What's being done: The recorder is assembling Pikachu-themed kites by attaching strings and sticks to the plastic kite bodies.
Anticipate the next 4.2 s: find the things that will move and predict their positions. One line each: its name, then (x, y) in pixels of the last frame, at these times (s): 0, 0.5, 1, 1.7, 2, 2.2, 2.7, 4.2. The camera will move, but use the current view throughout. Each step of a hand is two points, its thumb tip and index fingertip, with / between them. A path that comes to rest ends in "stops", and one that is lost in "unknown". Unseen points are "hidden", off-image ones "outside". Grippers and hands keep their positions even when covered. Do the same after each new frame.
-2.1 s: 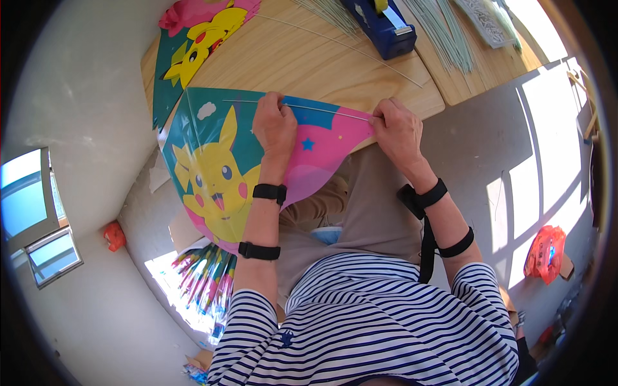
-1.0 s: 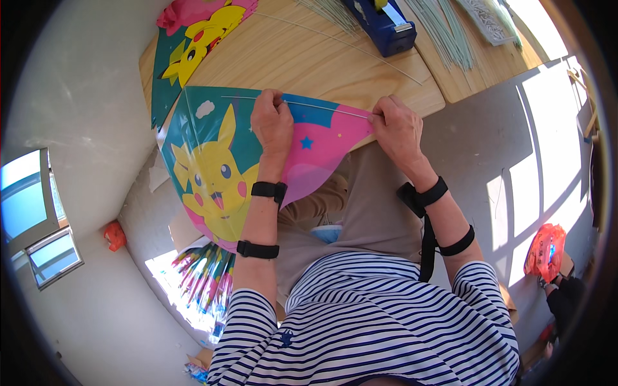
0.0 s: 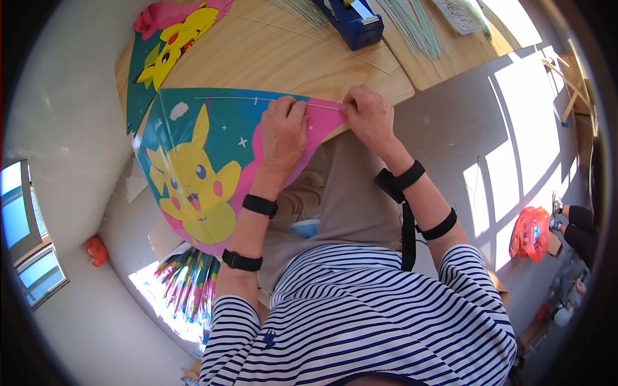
long thin kite stick: (315, 39) (315, 39) (315, 39) (320, 35) (317, 40) (309, 64) (310, 38) hidden
left hand: (305, 117)/(304, 105) (305, 116)/(304, 105) (304, 117)/(304, 106) (299, 154)/(297, 143) (286, 162)/(282, 150) (279, 148)/(274, 134) (286, 147)/(285, 139) (299, 131)/(298, 129)
right hand: (347, 105)/(350, 105) (348, 105)/(352, 104) (349, 106)/(353, 104) (385, 70)/(387, 66) (386, 78)/(387, 77) (391, 119)/(393, 118) (377, 100)/(380, 99) (351, 15)/(352, 7)

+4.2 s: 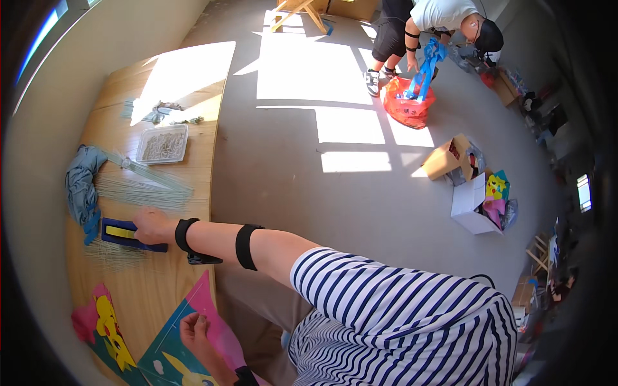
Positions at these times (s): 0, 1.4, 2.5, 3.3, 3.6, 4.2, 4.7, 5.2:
thin pale kite stick: hidden hidden (130, 256) (177, 319) (188, 318) (192, 322) (192, 320) (205, 316)
left hand: (200, 316)/(199, 316) (204, 341)/(200, 339) (209, 350)/(206, 348) (176, 324)/(178, 321) (187, 320)/(188, 320) (192, 325)/(192, 323) (193, 324)/(193, 325) (200, 318)/(201, 319)
right hand: (145, 232)/(141, 224) (158, 259)/(157, 253) (137, 246)/(132, 242) (247, 274)/(238, 281) (264, 270)/(257, 277) (271, 278)/(267, 283) (279, 289)/(273, 287) (230, 307)/(228, 301)

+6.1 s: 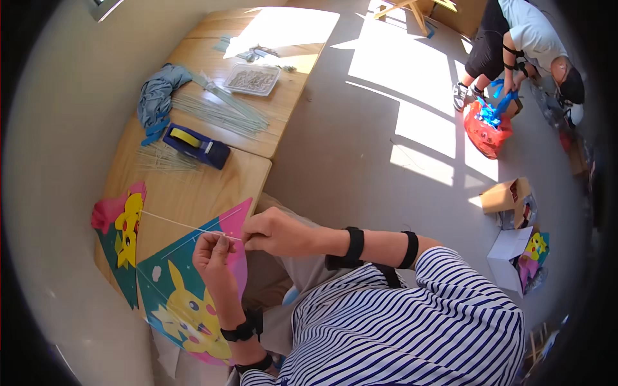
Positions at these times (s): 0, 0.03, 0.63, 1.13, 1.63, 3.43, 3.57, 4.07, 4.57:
thin pale kite stick: (220, 234) (217, 238) (201, 275) (207, 270) (226, 253) (218, 246) (213, 251) (208, 261) (211, 257)
left hand: (222, 236)/(223, 239) (217, 238)/(218, 242) (199, 277)/(198, 278) (205, 271)/(203, 272) (211, 251)/(212, 255) (209, 244)/(210, 248) (207, 250)/(208, 252) (207, 260)/(207, 262) (210, 257)/(211, 259)
right hand: (246, 247)/(245, 240) (246, 239)/(244, 231) (206, 141)/(213, 141) (203, 144)/(212, 142) (299, 236)/(283, 203) (267, 160)/(266, 150) (246, 131)/(246, 125) (206, 145)/(211, 144) (206, 145)/(212, 144)

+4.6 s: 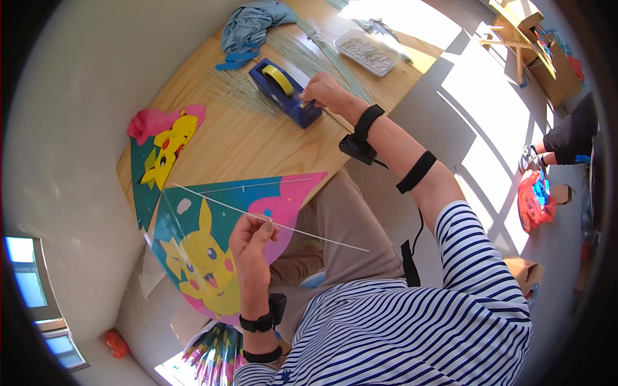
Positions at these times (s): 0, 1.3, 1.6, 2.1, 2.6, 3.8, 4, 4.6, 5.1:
thin pale kite stick: (270, 222) (328, 140) (321, 134) (376, 188) (376, 184) (247, 131) (254, 136) stops
strip of clear tape: (301, 97) (393, 184) (398, 182) (399, 195) (394, 196) (378, 174) (376, 173) (378, 175) (381, 175)
left hand: (268, 222)/(269, 224) (309, 129)/(309, 127) (305, 125)/(304, 123) (354, 172)/(354, 172) (357, 172)/(359, 171) (251, 130)/(250, 129) (298, 120)/(297, 121) (302, 109)/(302, 112) (311, 112)/(306, 113)
right hand: (299, 94)/(305, 96) (433, 225)/(433, 229) (446, 232)/(445, 236) (434, 238)/(433, 241) (434, 241)/(433, 242) (436, 233)/(437, 235) stops

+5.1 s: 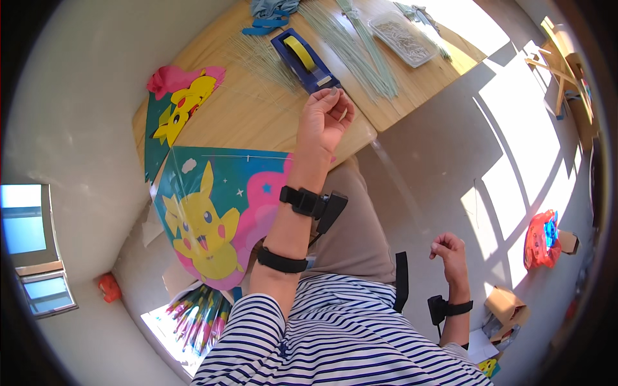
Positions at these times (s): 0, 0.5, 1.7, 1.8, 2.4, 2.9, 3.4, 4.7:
strip of clear tape: (394, 174) (308, 212) (223, 207) (227, 203) (236, 163) (242, 156) (244, 155) (249, 151)
left hand: (332, 91)/(326, 91) (205, 180)/(197, 171) (152, 220)/(148, 217) (156, 211)/(153, 209) (163, 170)/(160, 167) (173, 160)/(171, 156) (178, 157)/(176, 154) (188, 146)/(187, 144)
right hand: (433, 246)/(435, 246) (413, 237)/(414, 234) (339, 178)/(341, 179) (341, 176)/(343, 177) (326, 155)/(334, 155) (329, 153)/(333, 150) stops

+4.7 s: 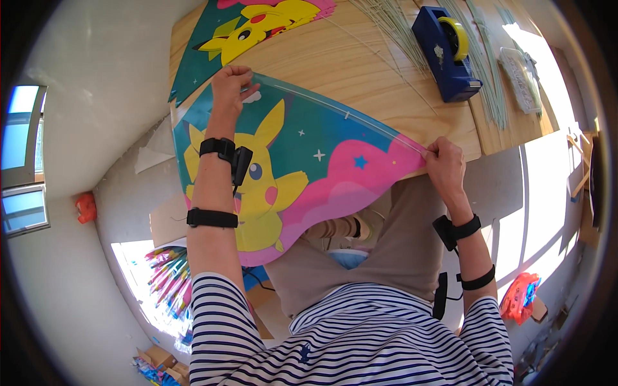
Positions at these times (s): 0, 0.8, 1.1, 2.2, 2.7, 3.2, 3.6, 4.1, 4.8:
left hand: (252, 73)/(249, 70) (257, 78)/(255, 75) (259, 78)/(257, 76) (257, 79)/(248, 75) (282, 102)/(269, 82) stops
right hand: (426, 152)/(433, 152) (426, 152)/(432, 153) (426, 153)/(432, 154) (427, 154)/(432, 154) (429, 152)/(430, 152) (437, 154)/(442, 155) (371, 110)/(372, 107) (288, 88)/(288, 84) (368, 104)/(366, 102)

